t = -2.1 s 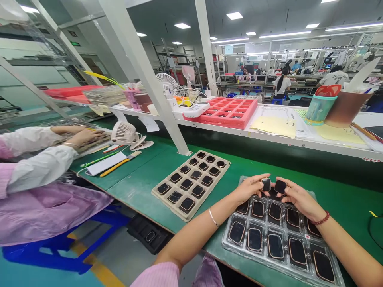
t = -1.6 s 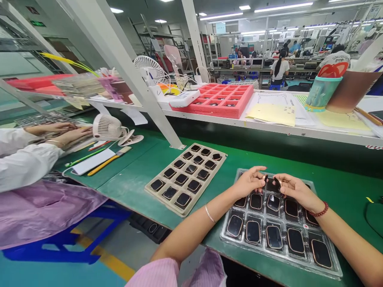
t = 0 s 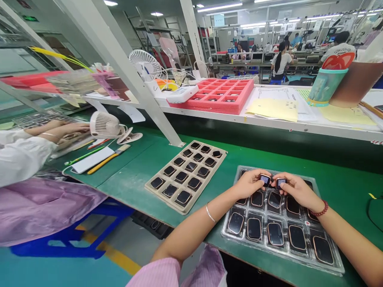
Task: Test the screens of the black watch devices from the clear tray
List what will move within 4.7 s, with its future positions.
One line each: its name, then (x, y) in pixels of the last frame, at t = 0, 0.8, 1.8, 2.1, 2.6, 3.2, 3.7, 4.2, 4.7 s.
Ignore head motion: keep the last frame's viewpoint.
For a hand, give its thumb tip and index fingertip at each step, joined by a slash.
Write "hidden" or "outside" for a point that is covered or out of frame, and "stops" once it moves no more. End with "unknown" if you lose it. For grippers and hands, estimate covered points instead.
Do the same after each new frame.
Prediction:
left hand: (268, 184)/(272, 178) (267, 184)/(271, 178) (268, 184)/(272, 179) (265, 186)/(271, 178) (266, 188)/(270, 177) (265, 185)/(269, 175) (266, 178)/(269, 178) stops

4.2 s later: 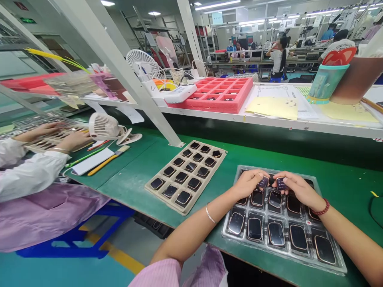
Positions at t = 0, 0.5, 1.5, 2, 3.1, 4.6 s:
left hand: (265, 175)/(270, 179) (266, 176)/(270, 175) (266, 181)/(270, 178) (266, 181)/(271, 178) (267, 181)/(271, 178) (264, 185)/(270, 177)
right hand: (281, 178)/(273, 180) (281, 178)/(274, 181) (279, 182)/(273, 180) (278, 183)/(272, 180) (278, 182)/(272, 180) (280, 187)/(273, 180)

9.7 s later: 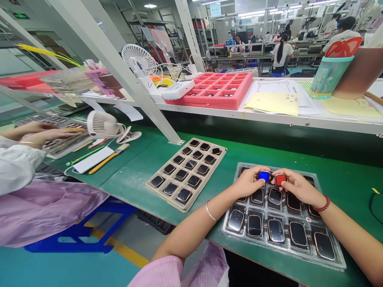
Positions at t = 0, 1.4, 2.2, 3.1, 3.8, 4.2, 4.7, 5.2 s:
right hand: (280, 183)/(272, 175) (280, 183)/(272, 177) (279, 183)/(272, 176) (280, 176)/(274, 164) (278, 182)/(274, 172) stops

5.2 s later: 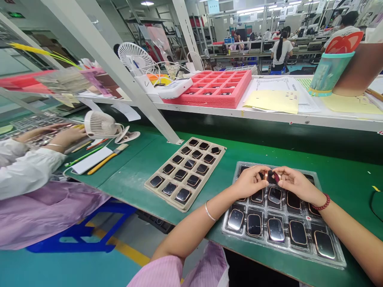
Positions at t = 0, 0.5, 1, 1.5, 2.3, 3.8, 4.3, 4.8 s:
left hand: (268, 183)/(270, 171) (268, 184)/(271, 171) (269, 184)/(271, 171) (269, 184)/(271, 172) (268, 184)/(271, 172) (269, 184)/(271, 172) (268, 183)/(270, 167) (266, 178)/(266, 161)

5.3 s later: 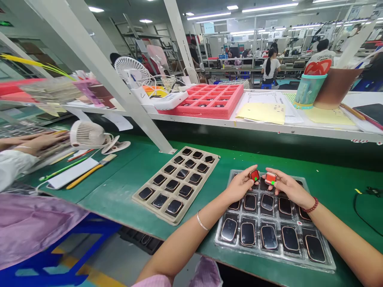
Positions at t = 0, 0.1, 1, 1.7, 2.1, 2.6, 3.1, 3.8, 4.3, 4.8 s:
black smartwatch body: (254, 175) (253, 177) (250, 184) (250, 183) (250, 183) (251, 180) (251, 179) (253, 182) stops
black smartwatch body: (271, 179) (271, 179) (276, 187) stops
left hand: (256, 182)/(257, 166) (256, 182)/(258, 167) (257, 180)/(257, 181) (258, 182)/(257, 182) (257, 184)/(257, 180) (256, 184)/(257, 175) (254, 186)/(258, 175) (256, 183)/(260, 179) stops
right hand: (272, 182)/(265, 170) (271, 183)/(265, 172) (271, 183)/(267, 184) (272, 180)/(268, 185) (272, 179)/(267, 184) (271, 180)/(267, 182) (271, 182)/(266, 182) (270, 184)/(267, 184) stops

